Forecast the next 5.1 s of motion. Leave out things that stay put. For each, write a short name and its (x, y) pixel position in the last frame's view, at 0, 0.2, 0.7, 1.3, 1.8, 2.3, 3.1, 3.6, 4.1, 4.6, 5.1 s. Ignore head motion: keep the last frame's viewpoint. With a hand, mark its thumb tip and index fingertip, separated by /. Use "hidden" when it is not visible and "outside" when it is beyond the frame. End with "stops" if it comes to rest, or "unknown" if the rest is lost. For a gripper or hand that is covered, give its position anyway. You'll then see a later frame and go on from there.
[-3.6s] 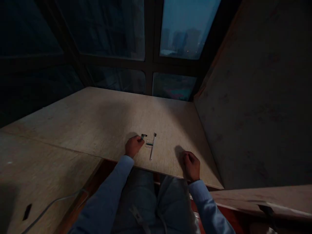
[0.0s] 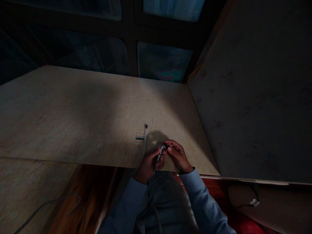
silver and black razor handle: (158, 158) (158, 159) (158, 159) (159, 159) (159, 156) (160, 141) stops
dark razor blade cartridge: (165, 146) (166, 146) (166, 147) (166, 147) (169, 144) (171, 139) (171, 138) (169, 139) (163, 147) (157, 150) (176, 143)
left hand: (161, 149)/(164, 153) (161, 149)/(164, 153) (161, 149)/(163, 154) (161, 149)/(164, 154) (159, 147)/(163, 152) (164, 142)/(162, 139) (159, 139)/(158, 137) (143, 145)/(140, 143) (145, 145)/(144, 140) (150, 152)/(151, 145) (150, 148)/(144, 145)
right hand: (167, 148)/(164, 143) (168, 149)/(164, 144) (168, 149)/(165, 144) (167, 151)/(164, 145) (171, 148)/(168, 142) (172, 142)/(171, 138) (175, 140)/(170, 136) (172, 141)/(169, 137) (162, 153)/(164, 144) (155, 156)/(157, 146) (182, 144)/(171, 142)

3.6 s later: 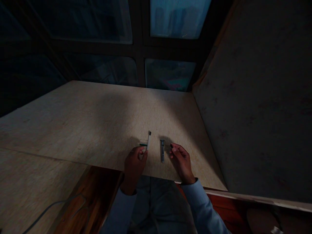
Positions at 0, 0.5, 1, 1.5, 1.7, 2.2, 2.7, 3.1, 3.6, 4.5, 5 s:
dark razor blade cartridge: (172, 147) (164, 154) (157, 156) (176, 150) (174, 146) (176, 140) (173, 143) (175, 145) (173, 146) (175, 147) (176, 148)
white toothbrush with dark bristles: (148, 144) (148, 144) (148, 144) (148, 146) (148, 146) (154, 143) (161, 152) (167, 154) (171, 156) (167, 154) (176, 160)
left hand: (146, 151)/(143, 149) (148, 151)/(147, 147) (151, 157)/(154, 151) (153, 155)/(147, 151) (149, 153)/(148, 154) (154, 154)/(154, 149) (157, 157)/(158, 171) (165, 159)/(165, 170) (167, 161)/(167, 173) (165, 159)/(165, 171) (174, 165)/(176, 179)
right hand: (174, 149)/(171, 145) (163, 160)/(165, 151) (155, 162)/(158, 153) (182, 151)/(172, 150) (180, 147)/(170, 145) (180, 140)/(171, 140) (179, 144)/(169, 143) (178, 147)/(170, 142) (177, 147)/(169, 143) (178, 148)/(171, 144) (181, 149)/(169, 146)

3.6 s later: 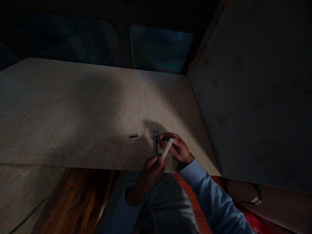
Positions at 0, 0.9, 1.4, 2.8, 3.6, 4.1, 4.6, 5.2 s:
dark razor blade cartridge: (168, 139) (171, 140) (172, 141) (174, 141) (171, 142) (174, 137) stops
white toothbrush with dark bristles: (166, 151) (162, 149) (172, 155) (167, 153) (172, 154) (149, 140) stops
left hand: (162, 158)/(162, 168) (159, 155)/(160, 165) (170, 163)/(172, 174) (165, 160)/(166, 172) (169, 161)/(170, 173) (148, 147)/(147, 150) (147, 143)/(146, 145) (148, 142)/(146, 144)
right hand: (173, 140)/(164, 136) (175, 142)/(166, 137) (178, 142)/(164, 140) (179, 142)/(165, 141) (178, 143)/(164, 141) (179, 138)/(166, 136) stops

